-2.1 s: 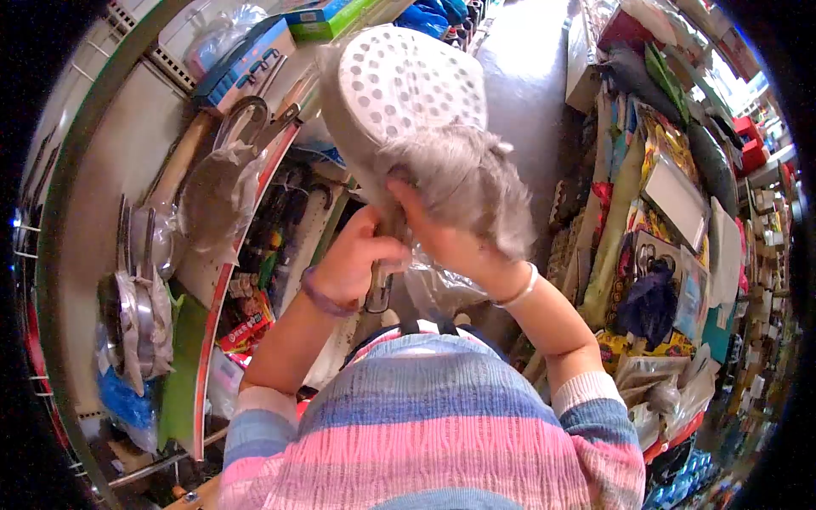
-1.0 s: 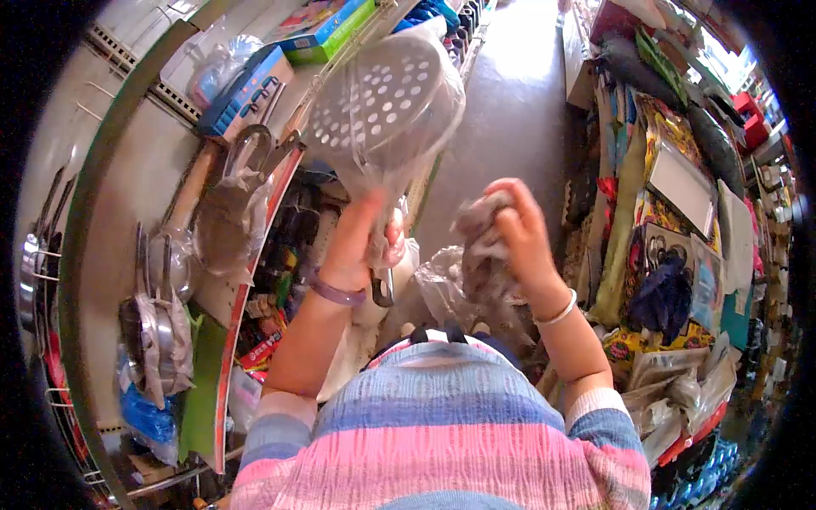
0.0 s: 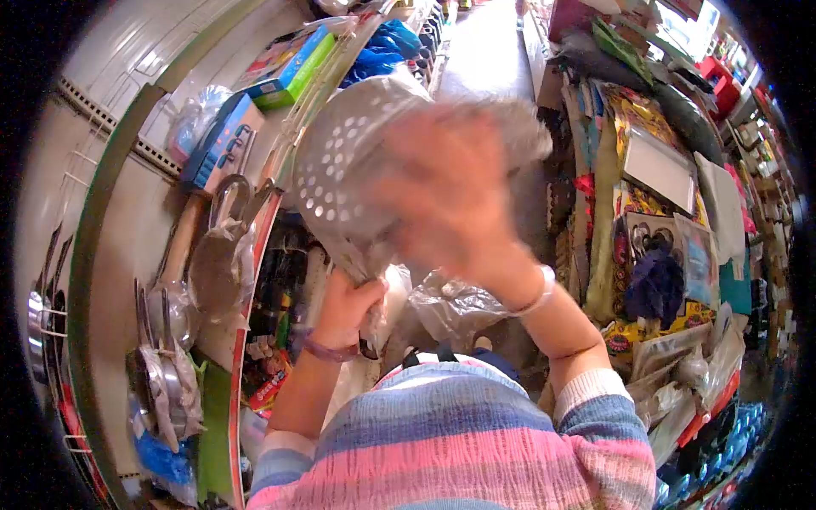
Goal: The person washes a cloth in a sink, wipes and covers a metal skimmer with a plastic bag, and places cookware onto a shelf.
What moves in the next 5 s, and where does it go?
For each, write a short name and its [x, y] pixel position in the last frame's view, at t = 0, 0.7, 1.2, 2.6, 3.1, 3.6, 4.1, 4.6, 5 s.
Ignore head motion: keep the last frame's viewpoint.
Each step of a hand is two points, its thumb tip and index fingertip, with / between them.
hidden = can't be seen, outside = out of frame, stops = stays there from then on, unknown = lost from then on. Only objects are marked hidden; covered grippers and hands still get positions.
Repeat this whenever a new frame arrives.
perforated metal skimmer in clear plastic bag: [354, 172] [373, 203] [330, 185] [387, 196] [375, 207] [408, 197] [413, 175] [409, 204] [413, 186]
gray cleaning cloth: [472, 143] [514, 110] [482, 240] [450, 128] [422, 172] [474, 186] [377, 277] [372, 222] [504, 150]
left hand: [380, 280]/[378, 273] [367, 301]/[369, 283] [346, 278]/[343, 263] [349, 269]/[343, 248] [357, 274]/[356, 252] [358, 287]/[353, 263] [366, 263]/[369, 244] [340, 254]/[343, 244] [372, 272]/[369, 241]
right hand: [438, 180]/[423, 146] [525, 107]/[502, 85] [491, 199]/[474, 193] [426, 205]/[426, 149] [392, 240]/[394, 224] [489, 137]/[471, 139] [359, 282]/[356, 273] [400, 228]/[394, 210] [518, 135]/[504, 129]

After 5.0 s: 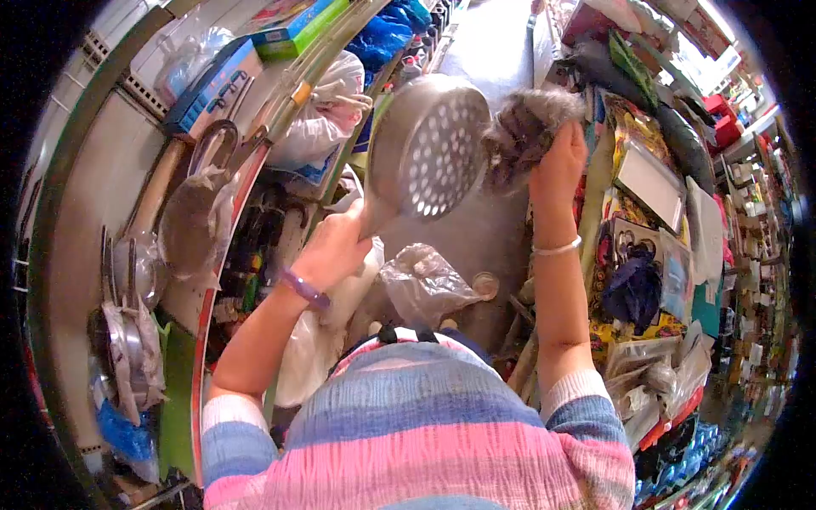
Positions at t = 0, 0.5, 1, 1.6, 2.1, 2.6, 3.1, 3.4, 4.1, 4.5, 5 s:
perforated metal skimmer in clear plastic bag: [423, 153] [421, 114] [397, 76] [438, 65] [437, 58] [444, 43] [399, 0] outside outside outside outside
gray cleaning cloth: [525, 134] [423, 200] [477, 219] [443, 164] [435, 222] [500, 247] [526, 214] [588, 28] [496, 216] [331, 15] [462, 195]
left hand: [366, 237]/[368, 204] [400, 250]/[403, 233] [385, 201]/[402, 174] [412, 217]/[403, 171] [393, 197]/[358, 134] [377, 172]/[357, 116] [346, 142]/[345, 115] [375, 169]/[373, 144] [314, 146]/[343, 135] [310, 140]/[387, 146] [312, 143]/[383, 136]
right hand: [543, 122]/[529, 113] [412, 237]/[397, 215] [514, 194]/[486, 172] [450, 129]/[444, 120] [452, 184]/[439, 171] [503, 215]/[496, 201] [547, 190]/[542, 154] [593, 84]/outside [533, 131]/[510, 107] [379, 67]/outside [496, 153]/[450, 104]

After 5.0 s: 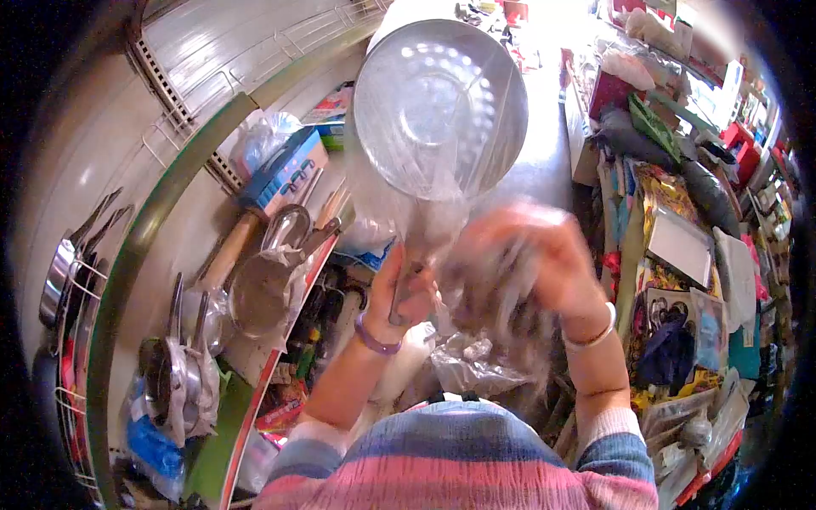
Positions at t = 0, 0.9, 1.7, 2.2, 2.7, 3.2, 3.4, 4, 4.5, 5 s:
perforated metal skimmer in clear plastic bag: [437, 124] [487, 121] [462, 189] [464, 201] [429, 148] [428, 166] [444, 182] [440, 175] [415, 179] [394, 133]
gray cleaning cloth: [495, 291] [425, 153] [564, 152] [561, 102] [530, 199] [575, 183] [510, 115] [544, 146] [565, 170] [485, 229]
left hand: [390, 246]/[442, 243] [413, 263]/[457, 282] [384, 297]/[402, 303] [381, 308]/[408, 299] [385, 275]/[433, 296] [389, 275]/[412, 285] [396, 285]/[421, 299] [397, 302]/[420, 320] [387, 301]/[411, 309] [383, 268]/[416, 284]
right hand: [516, 261]/[486, 234] [456, 159]/[441, 94] [570, 108]/[535, 89] [560, 130]/[516, 93] [495, 225]/[503, 185] [578, 197]/[579, 161] [537, 168]/[533, 115] [545, 184]/[552, 139] [579, 128]/[566, 124] [455, 250]/[436, 217]

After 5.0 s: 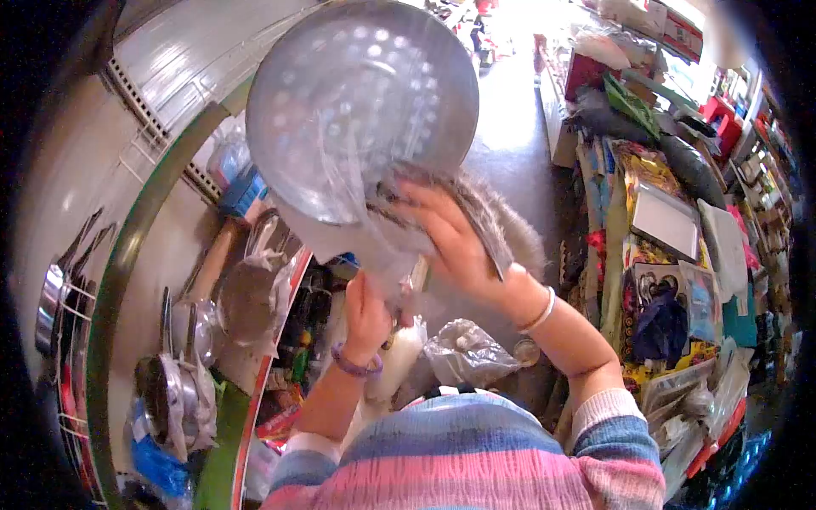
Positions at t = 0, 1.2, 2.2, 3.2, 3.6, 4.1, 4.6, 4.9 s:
perforated metal skimmer in clear plastic bag: [362, 127] [332, 115] [296, 127] [330, 119] [336, 117] [336, 118] [323, 122] [327, 118]
gray cleaning cloth: [459, 214] [473, 276] [444, 235] [486, 221] [359, 249] [478, 197] [454, 282] [480, 255]
left hand: [362, 263]/[396, 276] [336, 215]/[383, 220] [348, 225]/[361, 226] [321, 227]/[364, 228] [327, 226]/[355, 213] [334, 215]/[381, 214] [327, 210]/[369, 217] [336, 210]/[372, 229]
right hand: [430, 238]/[408, 206] [485, 234]/[462, 222] [422, 191]/[414, 194] [497, 163]/[483, 155] [391, 288]/[372, 268] [478, 220]/[461, 188] [472, 239]/[448, 229] [499, 229]/[471, 215]

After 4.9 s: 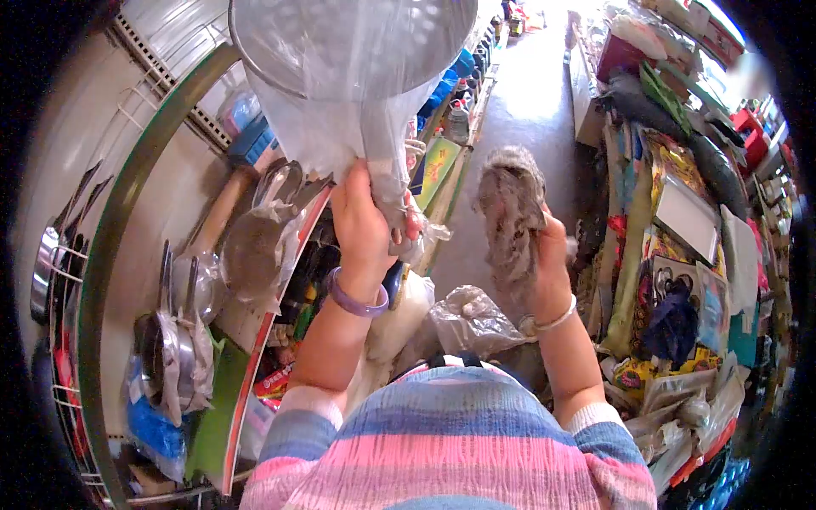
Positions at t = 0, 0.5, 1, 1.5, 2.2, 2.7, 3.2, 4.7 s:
perforated metal skimmer in clear plastic bag: [354, 54] [391, 22] [510, 45] [536, 38] [398, 96] [310, 97] [434, 152] [469, 87]
gray cleaning cloth: [511, 223] [459, 188] [459, 197] [482, 207] [490, 275] [507, 258] [488, 175] [469, 248]
left hand: [357, 157]/[397, 182] [373, 167]/[397, 148] [467, 212]/[461, 183] [407, 199]/[424, 190] [455, 191]/[494, 198] [428, 177]/[434, 169] [464, 237]/[459, 234] [453, 183]/[474, 183]
right hand: [535, 198]/[506, 178] [472, 189]/[451, 157] [473, 172]/[468, 148] [476, 194]/[457, 156] [469, 262]/[449, 241] [486, 241]/[471, 229] [477, 155]/[478, 129] [443, 254]/[437, 215]

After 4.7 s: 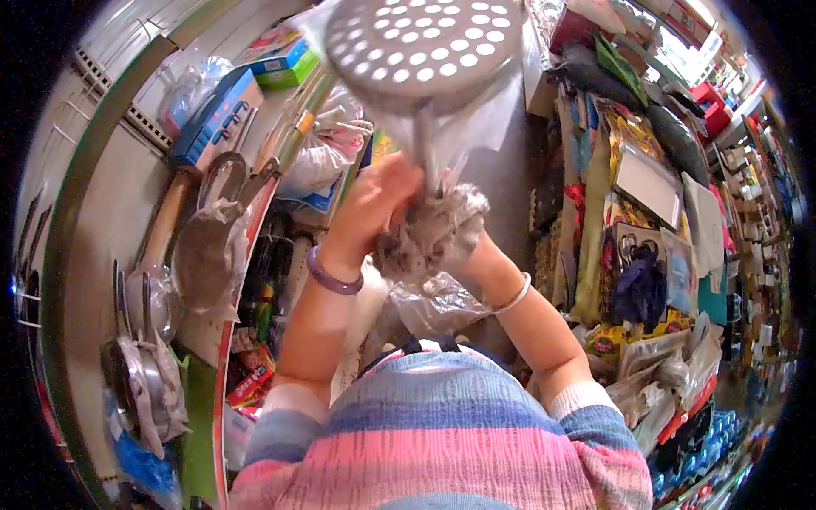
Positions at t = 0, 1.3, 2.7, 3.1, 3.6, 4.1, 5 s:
perforated metal skimmer in clear plastic bag: [423, 57] [359, 72] [363, 119] [324, 140] [305, 148] [320, 186] [272, 163]
gray cleaning cloth: [431, 232] [392, 164] [433, 113] [482, 137] [368, 193] [384, 100] [404, 227]
left hand: [409, 163]/[432, 161] [398, 190]/[394, 195] [400, 247]/[389, 257] [362, 258]/[358, 282] [355, 269]/[347, 245] [358, 277]/[352, 272] [330, 268]/[328, 264]
right hand: [402, 240]/[393, 199] [418, 181]/[409, 160] [392, 112]/[359, 47] [488, 95]/[489, 74] [357, 240]/[318, 219] [351, 159]/[310, 104] [390, 211]/[383, 190]

